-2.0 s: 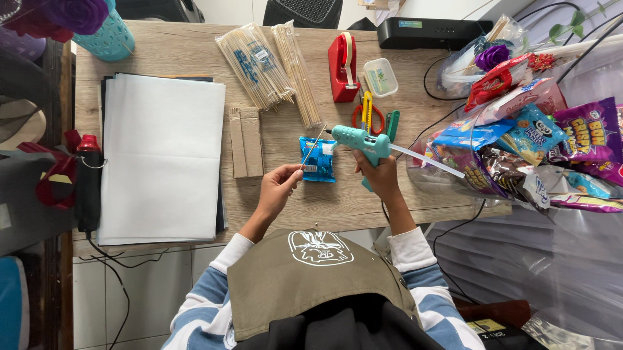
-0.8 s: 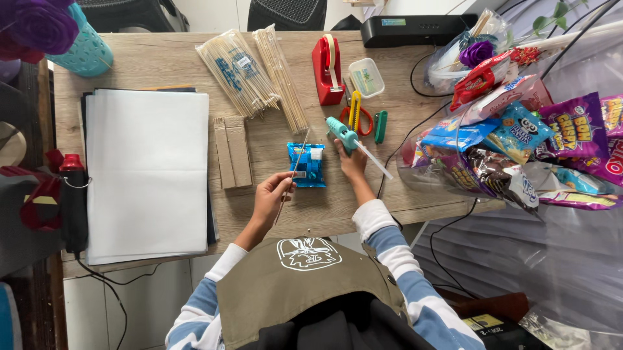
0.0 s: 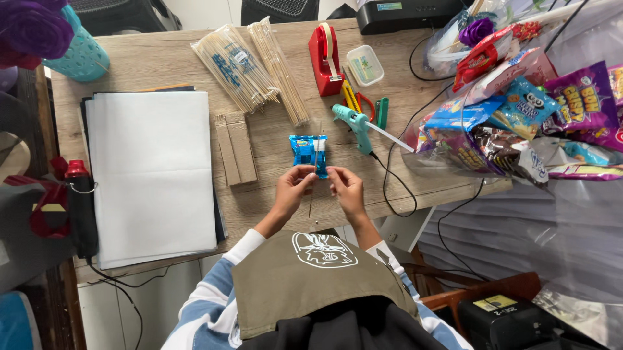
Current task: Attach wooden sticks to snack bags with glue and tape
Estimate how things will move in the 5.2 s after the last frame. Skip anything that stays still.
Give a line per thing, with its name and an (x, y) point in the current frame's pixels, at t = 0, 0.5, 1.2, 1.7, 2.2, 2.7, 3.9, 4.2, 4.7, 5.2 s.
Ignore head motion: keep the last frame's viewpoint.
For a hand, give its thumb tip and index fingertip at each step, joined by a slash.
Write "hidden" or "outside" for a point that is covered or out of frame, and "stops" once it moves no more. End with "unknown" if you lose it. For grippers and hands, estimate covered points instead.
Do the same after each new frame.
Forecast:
small blue snack bag: (309, 155) (309, 156) (290, 150) (291, 151) (291, 150) (291, 149) (298, 161) stops
wooden skewer: (314, 170) (331, 174) (306, 173) (308, 174) (308, 175) (307, 174) (305, 184) stops
left hand: (315, 175)/(315, 168) (304, 169)/(310, 154) (291, 169)/(285, 151) (292, 168)/(285, 152) (291, 168)/(285, 151) (292, 168)/(286, 151) (323, 109)/(328, 76) (323, 106)/(329, 76) (323, 109)/(330, 81) (322, 109)/(330, 81)
right hand: (328, 170)/(326, 169) (331, 170)/(331, 171) (307, 178)/(304, 176) (306, 178)/(304, 178) (305, 178)/(305, 179) (307, 178)/(306, 179) (339, 73)/(338, 69) (336, 68)/(335, 70) (335, 77)/(338, 80) (337, 92)/(337, 92)

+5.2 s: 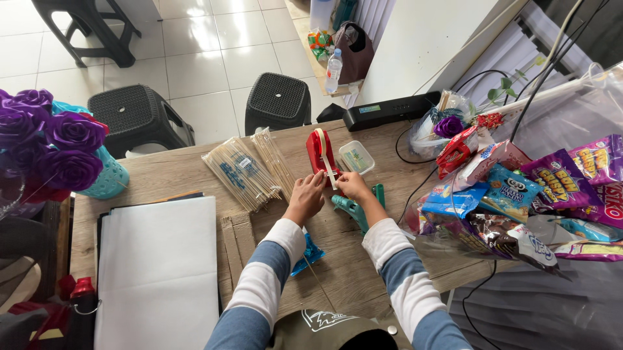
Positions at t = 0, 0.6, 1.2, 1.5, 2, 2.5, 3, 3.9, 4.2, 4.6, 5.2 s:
small blue snack bag: (309, 253) (309, 253) (309, 253) (309, 253) (309, 253) (309, 253) (294, 252) stops
strip of clear tape: (332, 179) (330, 175) (332, 189) (313, 220) (298, 256) stops
left hand: (321, 200)/(326, 176) (322, 198)/(329, 176) (329, 187)/(324, 172) (311, 219)/(308, 216) (293, 254)/(290, 256) (290, 254)/(287, 258) (291, 253)/(286, 258) (294, 254)/(287, 257) (292, 254)/(281, 253) (295, 254)/(281, 249) (290, 253)/(282, 250)
right hand: (333, 183)/(334, 182) (335, 184)/(337, 183) (336, 191)/(340, 190) (320, 223)/(321, 223) (307, 255)/(305, 249) (301, 253)/(301, 251) (302, 252)/(301, 250) (301, 253)/(303, 250) stops

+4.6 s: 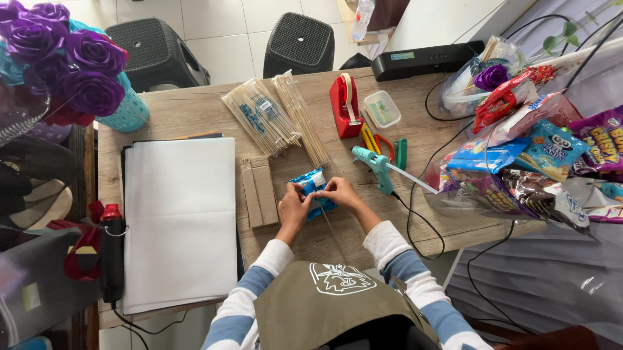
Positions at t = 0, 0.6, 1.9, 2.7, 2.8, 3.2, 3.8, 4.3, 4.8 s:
small blue snack bag: (313, 192) (313, 193) (314, 193) (320, 193) (318, 179) (310, 129) stops
wooden skewer: (326, 219) (326, 219) (325, 218) (324, 220) (327, 212) (317, 165) stops
strip of clear tape: (314, 196) (315, 196) (316, 195) (320, 195) (320, 181) (312, 132) stops
left hand: (314, 194)/(301, 189) (309, 193)/(301, 190) (307, 190)/(300, 189) (309, 194)/(304, 186) (308, 184)/(306, 175) (307, 146)/(302, 127) (439, 173)/(470, 159) (523, 181)/(552, 167) (512, 160)/(523, 142)
right hand: (316, 194)/(324, 192) (318, 197)/(325, 192) (320, 195)/(326, 193) (327, 196)/(333, 188) (329, 183)/(335, 170) (332, 156)/(317, 132) (443, 196)/(441, 176) outside (588, 176)/(578, 170)

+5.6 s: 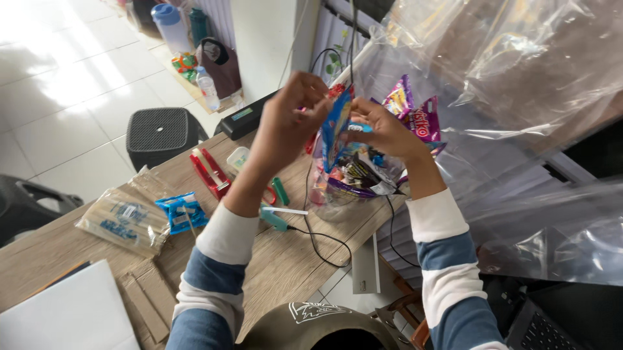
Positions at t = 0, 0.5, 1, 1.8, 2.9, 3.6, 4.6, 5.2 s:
teal hot glue gun: (272, 218) (272, 218) (272, 218) (272, 218) (272, 218) (272, 218) (249, 231) (252, 230)
long blue snack packet: (336, 126) (221, 226) (228, 261) (230, 267) stops
wooden skewer: hidden hidden hidden hidden (179, 241) (225, 268) (218, 264) (216, 267)
left hand: (330, 104)/(325, 89) (198, 249)/(193, 246) (240, 295)/(242, 294) (222, 277)/(213, 260) (175, 266)/(170, 241) (223, 276)/(229, 273) (214, 280)/(220, 270) (213, 281)/(217, 272)
right hand: (337, 138)/(337, 115) (243, 221)/(232, 214) (236, 266)/(235, 248) (216, 261)/(217, 259) (199, 253)/(206, 254) (261, 246)/(276, 239) (245, 247)/(256, 247) (252, 242)/(261, 244)

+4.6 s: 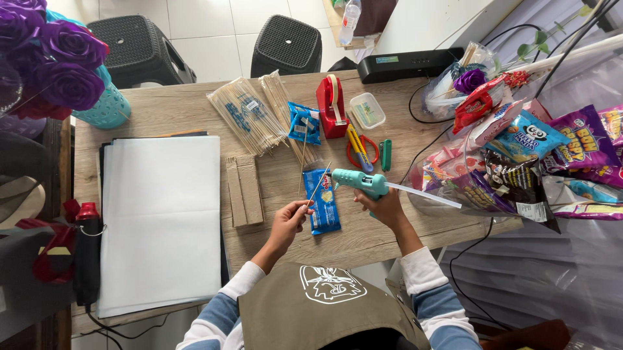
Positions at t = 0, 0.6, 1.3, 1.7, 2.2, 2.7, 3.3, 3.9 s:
teal hot glue gun: (362, 182) (363, 181) (366, 179) (368, 177) (368, 175) (356, 170) stops
wooden skewer: (313, 194) (312, 196) (314, 196) (314, 197) (314, 198) (309, 202) (327, 224) (331, 235)
left hand: (305, 206)/(312, 201) (306, 207)/(311, 201) (306, 208)/(312, 201) (307, 208)/(313, 202) (307, 210)/(313, 203) (309, 210)/(311, 203) (324, 219)/(322, 211) (316, 222)/(315, 199)
right hand: (351, 193)/(360, 199) (357, 192)/(363, 198) (358, 190)/(367, 200) (360, 187)/(369, 199) (362, 186)/(370, 195) (345, 186)/(365, 172) (327, 232)/(329, 228) (331, 247)/(332, 243)

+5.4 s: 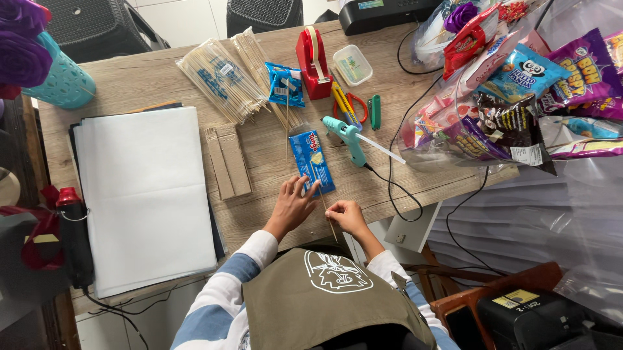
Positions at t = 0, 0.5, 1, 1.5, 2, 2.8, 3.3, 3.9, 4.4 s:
left hand: (316, 203)/(318, 183) (314, 199)/(319, 182) (314, 192)/(306, 169) (313, 192)/(305, 169) (318, 199)/(319, 181) (320, 170)/(321, 148) (320, 114)/(322, 83) (318, 116)/(323, 85) (316, 109)/(324, 79)
right hand: (326, 213)/(326, 210) (326, 215)/(327, 213) (324, 203)/(324, 200) (324, 205)/(324, 203) (323, 205)/(324, 205) (334, 186)/(340, 188) (329, 83)/(327, 81) (328, 86)/(330, 91) (329, 97)/(331, 99)

